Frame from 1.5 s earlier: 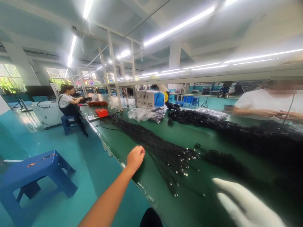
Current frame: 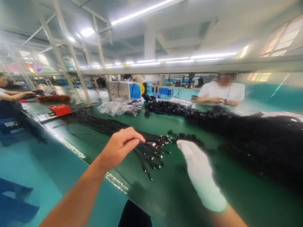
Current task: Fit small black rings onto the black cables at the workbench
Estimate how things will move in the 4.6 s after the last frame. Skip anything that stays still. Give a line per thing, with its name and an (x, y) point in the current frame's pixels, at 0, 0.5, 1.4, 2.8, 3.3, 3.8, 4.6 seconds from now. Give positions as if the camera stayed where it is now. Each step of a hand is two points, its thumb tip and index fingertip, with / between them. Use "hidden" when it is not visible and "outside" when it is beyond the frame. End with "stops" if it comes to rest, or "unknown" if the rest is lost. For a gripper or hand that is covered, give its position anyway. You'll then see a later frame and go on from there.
black cable: (143, 143) (163, 150) (176, 179) (187, 180) (183, 187) (187, 176) (183, 179)
left hand: (139, 137)/(144, 140) (151, 138)/(155, 143) (170, 178)/(170, 183) (178, 166)/(177, 172) (179, 181)/(175, 181) (166, 181)/(167, 188) (160, 178)/(162, 183)
right hand: (179, 145)/(174, 144) (177, 154)/(162, 159) (221, 147)/(216, 151) (197, 184)/(176, 180) (183, 182)/(169, 179) (191, 161)/(179, 155) (185, 164)/(175, 157)

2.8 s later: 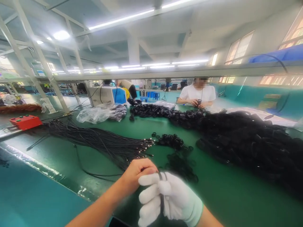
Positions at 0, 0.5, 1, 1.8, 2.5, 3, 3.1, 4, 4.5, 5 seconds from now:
black cable: (160, 183) (157, 191) (162, 178) (160, 182) (152, 196) (155, 199) (155, 201) (145, 209) (147, 208) (149, 207)
left hand: (154, 170)/(155, 176) (154, 185)/(152, 185) (145, 188)/(147, 194) (140, 185)/(143, 191) (149, 187)/(145, 184) (148, 185)/(148, 187) (148, 185)/(149, 186) (137, 204)/(141, 200) unknown
right hand: (164, 185)/(148, 185) (154, 185)/(144, 185) (163, 163)/(154, 159) (159, 167)/(151, 162) (148, 190)/(140, 189) (152, 192)/(142, 199) (152, 191)/(143, 198) unknown

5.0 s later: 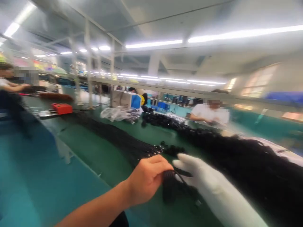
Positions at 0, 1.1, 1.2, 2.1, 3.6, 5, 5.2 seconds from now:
black cable: (169, 183) (168, 178) (169, 179) (190, 170) (173, 180) (173, 172) (171, 171)
left hand: (167, 171)/(178, 173) (165, 170)/(166, 169) (164, 171)/(166, 170) (170, 173)/(170, 174) (175, 195)/(175, 178) (168, 163)/(174, 165) (168, 164)/(172, 165)
right hand: (190, 178)/(180, 158) (165, 173)/(161, 176) (164, 175)/(162, 178) (184, 164)/(183, 161) (168, 187)/(173, 161) (181, 164)/(168, 168) (176, 168)/(168, 170)

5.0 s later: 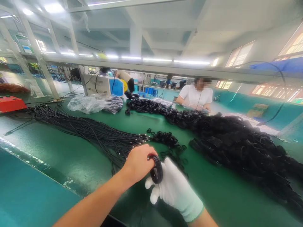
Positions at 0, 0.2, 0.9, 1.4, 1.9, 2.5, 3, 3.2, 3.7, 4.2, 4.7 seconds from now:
black cable: (156, 169) (154, 168) (156, 163) (152, 169) (151, 172) (153, 165) (153, 170) (151, 170) (150, 171) (152, 172) (156, 173)
left hand: (150, 159)/(157, 159) (150, 159)/(156, 159) (152, 159)/(153, 163) (149, 166)/(149, 170) (146, 162)/(154, 159) (152, 167)/(152, 157) (152, 162)/(152, 160) (150, 160)/(150, 165) (150, 161)/(150, 165) (145, 164)/(150, 158) (146, 157)/(152, 152)
right hand: (165, 159)/(149, 166) (159, 164)/(150, 168) (153, 172)/(150, 161) (152, 177)/(146, 167) (154, 174)/(146, 165) (151, 180)/(150, 160) (150, 182)/(148, 162) (149, 185)/(147, 165) (149, 186)/(146, 166) (154, 181)/(148, 167) (164, 169)/(148, 165)

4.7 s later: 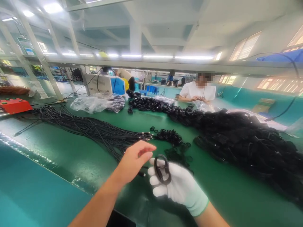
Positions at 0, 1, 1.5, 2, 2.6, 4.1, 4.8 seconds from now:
black cable: (162, 170) (207, 133) hidden hidden hidden hidden hidden
black cable: hidden hidden hidden hidden (99, 147) (166, 168) (207, 159)
left hand: (152, 154)/(157, 149) (143, 154)/(142, 150) unknown
right hand: (170, 166)/(154, 162) (203, 137)/(207, 129) (190, 127)/(192, 124) (194, 121)/(195, 117) (132, 169)/(130, 162) (165, 185)/(144, 201) (210, 135)/(208, 147)

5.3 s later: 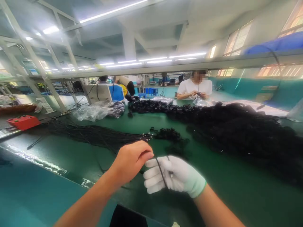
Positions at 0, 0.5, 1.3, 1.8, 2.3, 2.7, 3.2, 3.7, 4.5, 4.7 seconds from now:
black cable: (160, 170) (171, 164) (166, 170) (156, 179) (163, 168) (150, 192) (155, 177) (159, 166) (151, 193) (152, 191)
left hand: (150, 152)/(151, 157) (150, 167)/(151, 174) (142, 159)/(144, 164) (153, 175)/(149, 175) (144, 172)/(147, 177) (144, 180)/(143, 180) (142, 169)/(144, 176) (148, 180)/(147, 188) (147, 175)/(142, 178) (148, 180)/(145, 178)
right hand: (161, 160)/(148, 165) (173, 144)/(168, 147) (168, 156)/(158, 155) (153, 174)/(143, 176) (162, 151)/(155, 150) (145, 185)/(137, 188) (154, 161)/(146, 157) (155, 157)/(151, 152) (146, 183)/(138, 190) (149, 182)/(140, 189)

